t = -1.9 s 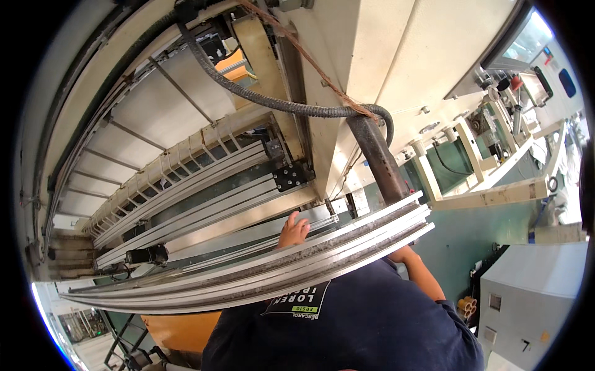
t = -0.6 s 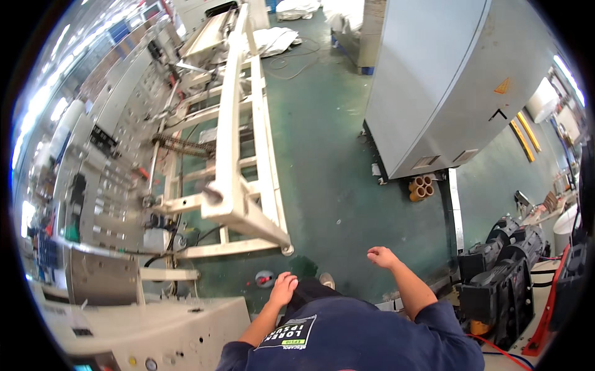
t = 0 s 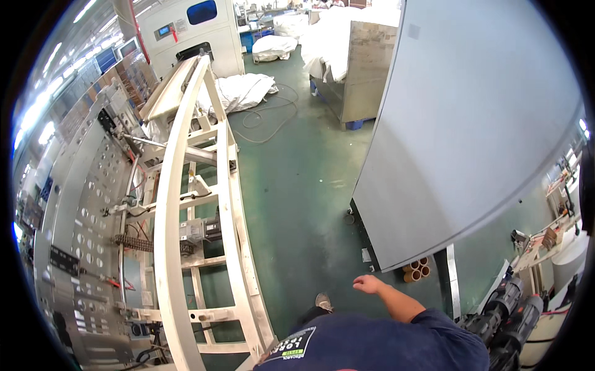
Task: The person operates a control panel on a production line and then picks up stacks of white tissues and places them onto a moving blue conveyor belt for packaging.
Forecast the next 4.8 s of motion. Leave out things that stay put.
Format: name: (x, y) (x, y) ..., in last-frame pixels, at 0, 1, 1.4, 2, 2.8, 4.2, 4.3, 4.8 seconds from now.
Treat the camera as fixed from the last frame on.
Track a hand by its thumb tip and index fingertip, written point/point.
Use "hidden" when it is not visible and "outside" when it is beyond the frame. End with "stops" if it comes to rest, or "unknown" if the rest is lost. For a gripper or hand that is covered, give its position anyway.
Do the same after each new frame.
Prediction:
left hand: (276, 345)/(272, 344) (264, 161)/(264, 167) (252, 87)/(252, 91) (267, 83)/(266, 86) (272, 57)/(271, 59) (297, 33)/(296, 34) (302, 26)/(301, 28) (301, 22)/(301, 25)
right hand: (353, 287)/(354, 282) (320, 120)/(321, 124) (318, 107)/(320, 112) (290, 52)/(291, 55) (295, 43)/(296, 45) (318, 31)/(319, 33) (319, 31)/(320, 33) (328, 27)/(329, 28)

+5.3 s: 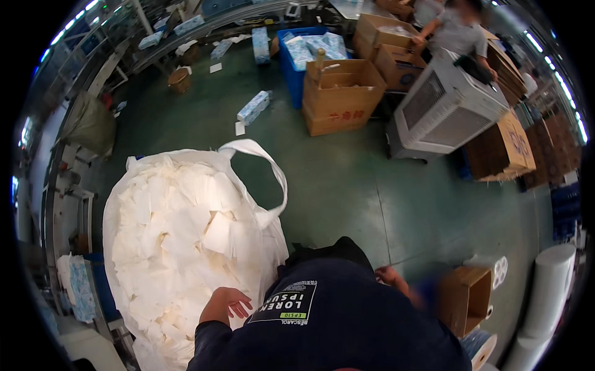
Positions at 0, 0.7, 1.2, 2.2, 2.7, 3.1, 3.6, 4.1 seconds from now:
blue floral tissue pack: (254, 108) (254, 108) (254, 108) (146, 117) (119, 178) (105, 230) (106, 282) (87, 284)
left hand: (252, 303)/(250, 311) (227, 96)/(217, 90) (248, 110)/(246, 100) (143, 113)/(142, 125) (117, 175)/(122, 187) (103, 231)/(111, 244) (110, 283)/(115, 296) (96, 285)/(99, 292)
right hand: (374, 274)/(373, 273) (278, 93)/(277, 95) (254, 107)/(255, 108) (183, 63)/(184, 65) (137, 99)/(137, 101) (107, 131)/(108, 132) (69, 203)/(69, 206) (66, 233)/(66, 236)

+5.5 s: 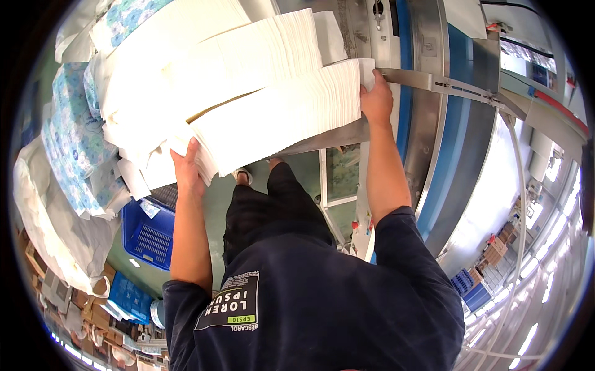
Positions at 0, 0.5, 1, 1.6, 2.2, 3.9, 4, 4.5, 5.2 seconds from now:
left hand: (195, 137)/(181, 136) (195, 144)/(178, 138) (197, 155)/(165, 144) (200, 148)/(170, 144) (200, 146)/(187, 147) (195, 144)/(173, 132) (198, 144)/(173, 132) (206, 159)/(172, 140) (425, 191)/(449, 189)
right hand: (361, 85)/(376, 71) (360, 88)/(370, 72) (356, 86)/(376, 68) (371, 80)/(384, 75) (369, 76)/(366, 79) (330, 77)/(345, 70) (326, 80)/(339, 70) (368, 124)/(389, 106) (459, 174)/(459, 172)

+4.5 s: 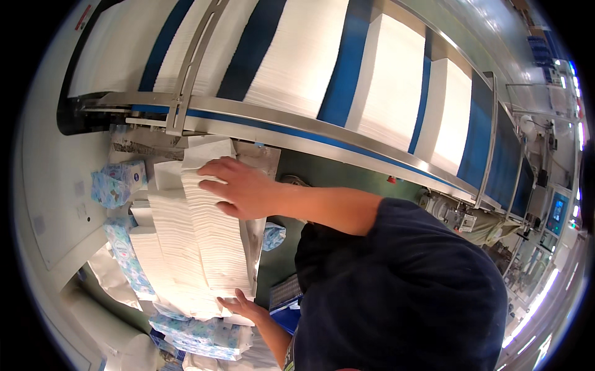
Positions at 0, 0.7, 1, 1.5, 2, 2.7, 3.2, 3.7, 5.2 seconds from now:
stack of white tissues: (209, 48) (209, 48) (354, 87) (414, 113) (406, 212) (368, 337) outside hidden hidden
left hand: (235, 290)/(219, 296) (342, 129)/(351, 88) (346, 128)/(380, 106) (435, 145)/(454, 129) (430, 259)/(422, 227) (370, 370)/(361, 369) outside (327, 352)/(320, 352) (252, 285)/(255, 278)
right hand: (221, 206)/(204, 186) (367, 32)/(373, 25) (407, 44)/(418, 26) (449, 66)/(440, 65) (494, 144)/(475, 131) (352, 367)/(342, 354) outside (339, 324)/(326, 321) (257, 153)/(252, 142)

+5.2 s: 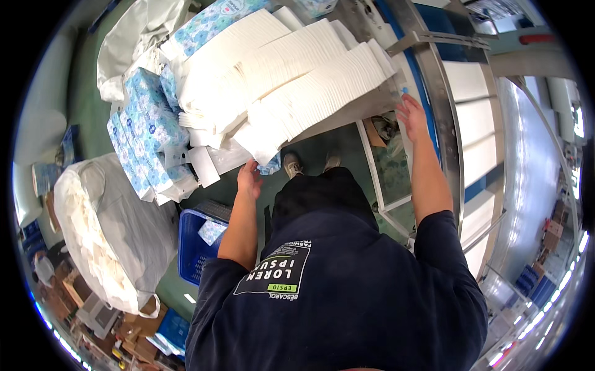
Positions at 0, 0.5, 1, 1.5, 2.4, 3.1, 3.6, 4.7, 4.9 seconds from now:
stack of white tissues: (314, 97) (314, 97) (314, 97) (314, 97) (314, 97) (322, 101) (326, 112) (334, 115) (334, 121)
left hand: (251, 159)/(251, 161) (256, 146)/(254, 146) (263, 130)/(249, 134) (263, 128)/(247, 129) (265, 125)/(253, 127) (286, 123)/(261, 120) (278, 134)/(238, 115) (290, 149)/(254, 125) (295, 143)/(260, 121)
right hand: (405, 100)/(404, 95) (382, 61)/(380, 52) (376, 59)/(374, 59) (372, 64)/(373, 57) (370, 56)/(370, 57) (356, 87)/(366, 74) (387, 111)/(389, 98) (383, 115)/(384, 102) (382, 118)/(383, 105)

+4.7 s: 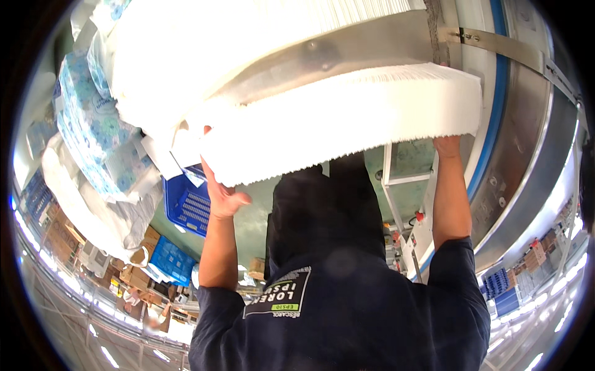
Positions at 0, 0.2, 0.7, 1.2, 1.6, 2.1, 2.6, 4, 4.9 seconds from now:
stack of white tissues: (344, 116) (343, 120) (336, 127) (492, 258) (494, 239) (489, 210) (475, 231) hidden hidden
left hand: (250, 195)/(202, 136) (264, 175)/(217, 119) (246, 156)/(210, 111) (450, 284)/(495, 247) (506, 241)/(520, 204) (479, 212)/(483, 179) (459, 237)/(453, 221) (160, 116)/(160, 114) (142, 96)/(133, 98)
right hand: (422, 114)/(430, 97) (418, 117)/(427, 98) (405, 137)/(428, 113) (498, 281)/(520, 281) (493, 264)/(496, 255) (504, 224)/(513, 214) (498, 223)/(505, 229) (452, 31)/(448, 29) outside

